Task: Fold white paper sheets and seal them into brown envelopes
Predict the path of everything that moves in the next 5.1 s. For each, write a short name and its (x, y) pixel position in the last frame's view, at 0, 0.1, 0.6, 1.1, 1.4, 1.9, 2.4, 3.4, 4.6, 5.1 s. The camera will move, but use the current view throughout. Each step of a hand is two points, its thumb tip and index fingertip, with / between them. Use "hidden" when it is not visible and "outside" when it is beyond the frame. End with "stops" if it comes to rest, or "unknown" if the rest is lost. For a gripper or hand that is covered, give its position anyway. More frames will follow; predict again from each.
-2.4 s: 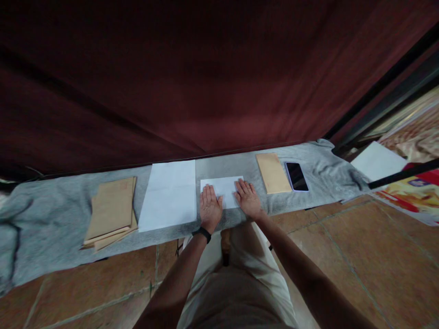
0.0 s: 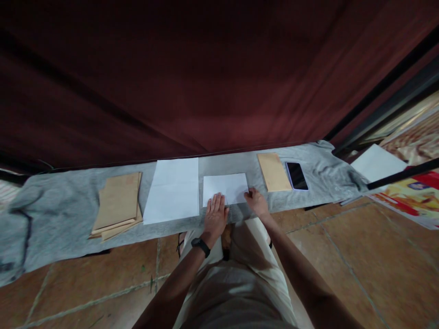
folded white paper sheet: (226, 189) (225, 189) (229, 193) (228, 192) (228, 191) (234, 197) (232, 191) stops
left hand: (226, 209)/(224, 197) (226, 209)/(224, 197) (230, 211)/(228, 199) (230, 208)/(231, 201) (227, 209)/(231, 206) (220, 210)/(226, 209) (220, 204)/(218, 194) (219, 201)/(219, 193) (233, 217)/(236, 204) (232, 218)/(230, 203)
right hand: (246, 195)/(246, 192) (245, 195)/(245, 196) (245, 207)/(248, 211) (242, 205)/(241, 207) (250, 199)/(248, 196) (250, 206)/(246, 201) (248, 195)/(247, 193) (246, 194)/(247, 189) (224, 209)/(223, 198) (237, 211)/(238, 196)

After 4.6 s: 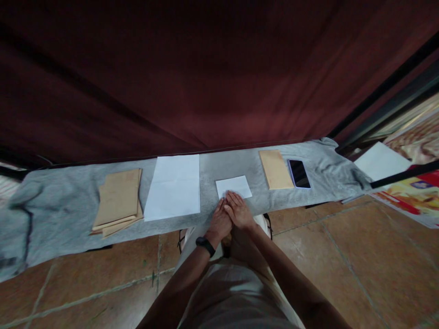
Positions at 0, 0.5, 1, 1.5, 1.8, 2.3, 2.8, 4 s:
left hand: (234, 214)/(237, 202) (233, 216)/(231, 201) (229, 216)/(226, 201) (226, 211)/(225, 198) (226, 203)/(223, 191) (225, 196)/(222, 185) (223, 199)/(223, 187) (236, 208)/(237, 194)
right hand: (226, 207)/(224, 195) (238, 208)/(240, 193) (245, 207)/(247, 193) (231, 211)/(230, 198) (232, 210)/(230, 198) (232, 210)/(230, 198) (223, 197)/(222, 187) (243, 192)/(242, 180)

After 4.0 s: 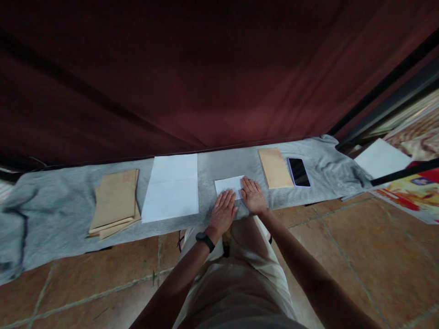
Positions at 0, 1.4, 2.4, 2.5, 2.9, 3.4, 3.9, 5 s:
left hand: (235, 208)/(236, 195) (225, 201)/(225, 188) (230, 214)/(231, 201) (230, 215)/(230, 201) (226, 217)/(224, 202) (227, 213)/(226, 200) (226, 215)/(224, 204) (229, 210)/(226, 198)
right hand: (242, 192)/(241, 180) (226, 200)/(225, 188) (232, 212)/(230, 199) (233, 213)/(231, 199) (243, 211)/(242, 196) (235, 207)/(232, 196) (219, 200)/(215, 191) (237, 190)/(238, 179)

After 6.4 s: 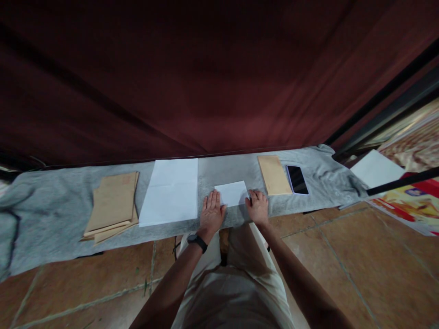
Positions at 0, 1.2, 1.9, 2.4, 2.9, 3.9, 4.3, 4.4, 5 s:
folded white paper sheet: (232, 194) (231, 196) (229, 180) (229, 193) (231, 195) stops
left hand: (224, 206)/(218, 193) (227, 212)/(232, 199) (228, 189)/(231, 189) (225, 196)/(222, 200) (219, 205)/(219, 204) (215, 208)/(213, 201) (222, 212)/(223, 209) (227, 216)/(228, 209) (233, 223)/(233, 209)
right hand: (248, 199)/(250, 191) (245, 197)/(246, 201) (247, 192)/(243, 195) (242, 201)/(241, 201) (247, 199)/(245, 201) (231, 218)/(227, 207) (231, 221)/(225, 209) (231, 222)/(226, 209) (238, 214)/(236, 202)

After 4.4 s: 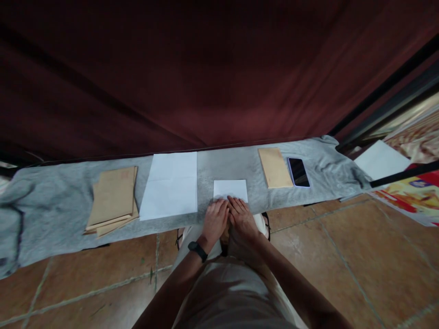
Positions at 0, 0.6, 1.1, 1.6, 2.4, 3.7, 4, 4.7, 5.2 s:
left hand: (227, 210)/(228, 202) (232, 216)/(232, 202) (233, 215)/(230, 200) (226, 200)/(224, 187) (231, 198)/(231, 187) (225, 196)/(220, 184) (225, 195)/(220, 183) (239, 211)/(241, 198) (240, 213)/(243, 200)
right hand: (231, 215)/(225, 202) (237, 207)/(235, 195) (239, 196)/(239, 185) (236, 199)/(239, 185) (236, 199)/(239, 185) (238, 194)/(238, 183) (240, 194)/(241, 182) (244, 196)/(240, 185) (244, 189)/(242, 179)

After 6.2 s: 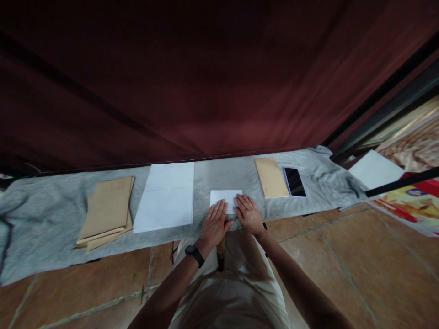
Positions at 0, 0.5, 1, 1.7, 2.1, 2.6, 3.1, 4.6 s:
left hand: (231, 222)/(227, 205) (219, 219)/(210, 204) (229, 226)/(227, 210) (226, 227)/(227, 212) (224, 226)/(221, 211) (214, 214)/(216, 205) (213, 209)/(212, 200) (230, 214)/(226, 206)
right hand: (237, 210)/(234, 199) (236, 210)/(235, 199) (235, 210)/(235, 198) (237, 213)/(234, 202) (236, 211)/(234, 199) (226, 220)/(224, 207) (219, 229)/(214, 214) (242, 205)/(243, 204)

